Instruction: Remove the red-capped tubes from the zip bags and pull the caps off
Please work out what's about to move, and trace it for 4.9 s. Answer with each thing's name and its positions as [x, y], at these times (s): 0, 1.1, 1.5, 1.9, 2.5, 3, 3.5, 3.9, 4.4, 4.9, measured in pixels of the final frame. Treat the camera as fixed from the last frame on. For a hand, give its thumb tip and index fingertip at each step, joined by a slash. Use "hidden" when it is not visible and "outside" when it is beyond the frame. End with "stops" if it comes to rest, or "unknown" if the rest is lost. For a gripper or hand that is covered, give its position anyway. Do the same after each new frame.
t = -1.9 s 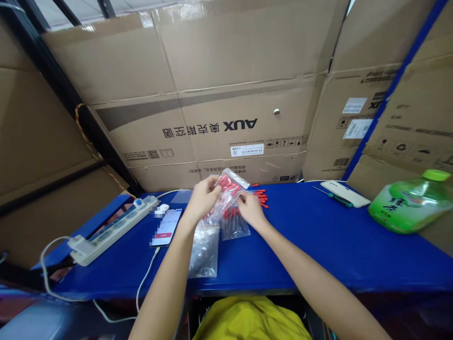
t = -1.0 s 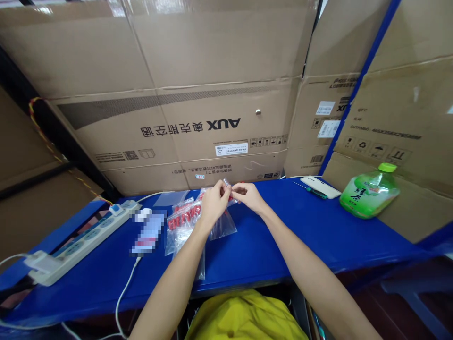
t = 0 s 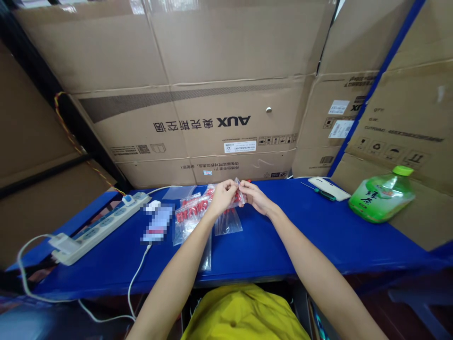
clear zip bag: [236, 193] [237, 186] [231, 186] [230, 187] [228, 191] [229, 190] [229, 189] [220, 183] [220, 183] [230, 178]
bunch of red-capped tubes: [238, 195] [238, 185] [232, 187] [232, 187] [232, 192] [235, 189] [236, 188] [244, 182] [241, 187] [241, 191]
left hand: [239, 185]/[236, 192] [241, 197]/[236, 176] [222, 193]/[225, 188] [222, 192]/[226, 187] [222, 196]/[225, 194] [234, 189]/[231, 189] [234, 187]/[232, 189] [217, 182]/[215, 183] [221, 183]/[214, 181] [225, 180]/[220, 173]
right hand: [238, 188]/[242, 192] [246, 180]/[243, 178] [242, 189]/[239, 182] [239, 195]/[236, 182] [237, 200]/[234, 189] [241, 193]/[240, 184] [240, 191]/[241, 186] [253, 182]/[254, 179] [250, 193]/[246, 192] [247, 180]/[245, 177]

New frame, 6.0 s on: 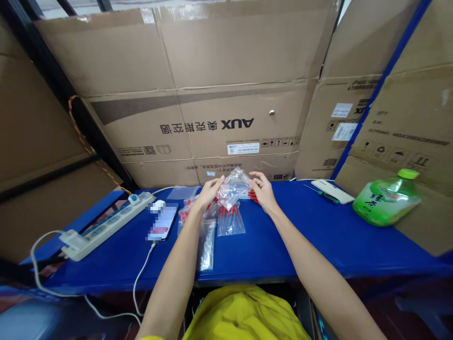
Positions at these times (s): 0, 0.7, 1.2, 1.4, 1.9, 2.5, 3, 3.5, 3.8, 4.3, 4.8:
clear zip bag: [233, 188] [224, 198] [227, 205] [229, 206] [228, 206] [229, 205] [231, 202] [230, 204] [229, 205] [219, 209] [202, 243]
left hand: [226, 177]/[228, 186] [227, 180]/[226, 183] [238, 187]/[236, 189] [237, 187]/[236, 191] [239, 187]/[237, 192] [238, 187]/[236, 191] [235, 183]/[233, 190] [237, 185]/[235, 191] [237, 186]/[233, 192] [217, 195]/[214, 188] [192, 231]/[191, 223]
right hand: [249, 181]/[250, 176] [238, 192]/[236, 186] [237, 190]/[239, 193] [237, 190]/[239, 193] [237, 190]/[239, 194] [237, 190]/[238, 192] [238, 189]/[242, 193] [238, 189]/[248, 195] [236, 189]/[246, 200] [232, 192]/[242, 206] [235, 198]/[237, 208]

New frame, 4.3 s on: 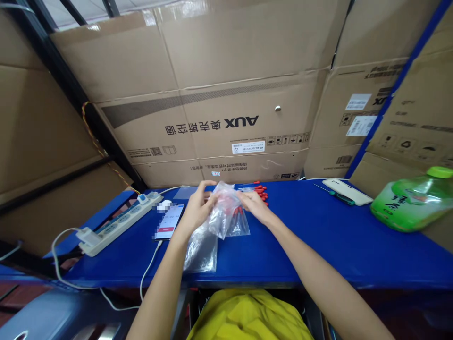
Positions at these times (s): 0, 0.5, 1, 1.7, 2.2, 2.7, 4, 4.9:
clear zip bag: [222, 210] [206, 243] [206, 251] stops
clear zip bag: [238, 223] [238, 223] [236, 219] [237, 210] [234, 207] [233, 193] [238, 185] [232, 191]
bunch of red-capped tubes: [237, 218] [237, 218] [235, 218] [237, 207] [235, 204] hidden [237, 187] [233, 190]
left hand: [220, 195]/[218, 188] [197, 230]/[196, 223] [238, 200]/[237, 202] [236, 185]/[231, 202] [236, 192]/[236, 200] [239, 194]/[238, 200] [241, 191]/[236, 179] [235, 196]/[232, 188]
right hand: [237, 192]/[247, 206] [240, 198]/[243, 209] [240, 206]/[241, 202] [244, 190]/[246, 193] [243, 187]/[244, 189] [239, 196]/[242, 185] [245, 188]/[243, 179] [242, 194]/[240, 185]

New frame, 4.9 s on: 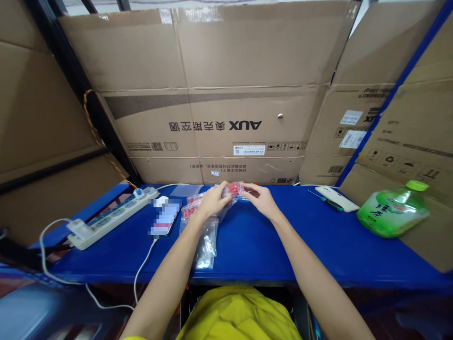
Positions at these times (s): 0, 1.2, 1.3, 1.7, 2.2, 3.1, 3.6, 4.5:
clear zip bag: [233, 191] [235, 192] [236, 193] [236, 194] [235, 193] [241, 187] [225, 178] [226, 184]
bunch of red-capped tubes: [233, 190] [237, 191] [238, 192] [238, 193] [237, 193] [247, 186] [253, 181] [248, 192]
left hand: [233, 196]/[231, 188] [237, 190]/[237, 191] [237, 191]/[237, 194] [234, 188]/[232, 193] [230, 185]/[229, 190] [232, 188]/[230, 188] [211, 178]/[212, 180] [209, 181]/[210, 183]
right hand: [241, 194]/[239, 186] [241, 197]/[240, 185] [240, 198]/[239, 186] [242, 194]/[242, 188] [243, 194]/[242, 190] [257, 183]/[257, 180] [265, 182]/[267, 179] [255, 191]/[252, 188]

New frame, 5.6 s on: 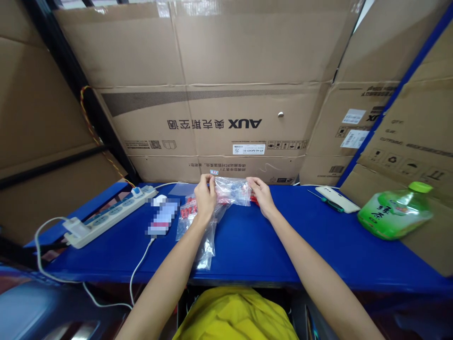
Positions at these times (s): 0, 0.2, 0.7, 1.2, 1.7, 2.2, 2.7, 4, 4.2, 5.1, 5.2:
clear zip bag: [232, 191] [230, 188] [233, 192] [234, 205] [235, 212] [236, 211] [236, 209] [239, 201] [238, 201] [198, 242] [197, 241]
zip bag of red-capped tubes: [187, 215] [187, 215] [187, 215] [187, 215] [187, 215] [187, 215] [187, 215] [187, 215] [187, 215] [196, 207] [198, 203]
left hand: [213, 178]/[215, 180] [209, 177]/[211, 179] [210, 178]/[207, 172] [231, 184]/[230, 188] [237, 191]/[235, 194] [236, 189]/[234, 194] [237, 191]/[236, 193] [227, 180]/[226, 189] [225, 179]/[224, 188] [198, 201]/[196, 201] [198, 194]/[197, 195]
right hand: [249, 181]/[246, 182] [242, 189]/[243, 187] [244, 186]/[245, 189] [238, 191]/[242, 195] [237, 194]/[238, 196] [237, 193]/[239, 196] [238, 192]/[239, 195] [245, 184]/[251, 193] [243, 185]/[246, 191] [205, 224]/[215, 218] [205, 223]/[214, 213]

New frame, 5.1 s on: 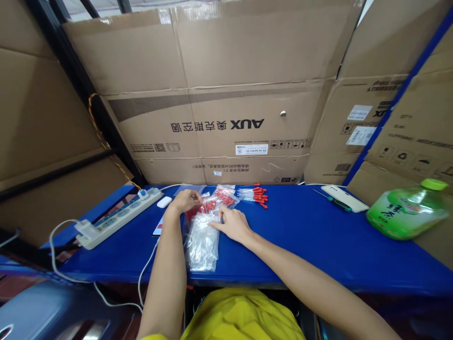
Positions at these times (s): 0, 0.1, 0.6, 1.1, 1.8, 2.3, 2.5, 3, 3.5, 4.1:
zip bag of red-capped tubes: [200, 208] [202, 204] [213, 190] [235, 200] [241, 203] [241, 204] [241, 203] [238, 195] stops
left hand: [202, 202]/[200, 202] [202, 195]/[201, 196] [203, 171]/[202, 171] [236, 192]/[238, 191] [241, 186]/[239, 197] [242, 193]/[240, 201] [244, 195]/[240, 202] [235, 184]/[232, 194] [246, 200]/[241, 184] [241, 202]/[237, 189]
right hand: [209, 225]/[219, 219] [209, 224]/[218, 214] [214, 218]/[223, 213] [246, 185]/[242, 194] [244, 189]/[248, 197] [240, 195]/[247, 202] [241, 195]/[247, 200] [246, 189]/[251, 194] [250, 191]/[258, 193] [250, 191]/[249, 190]

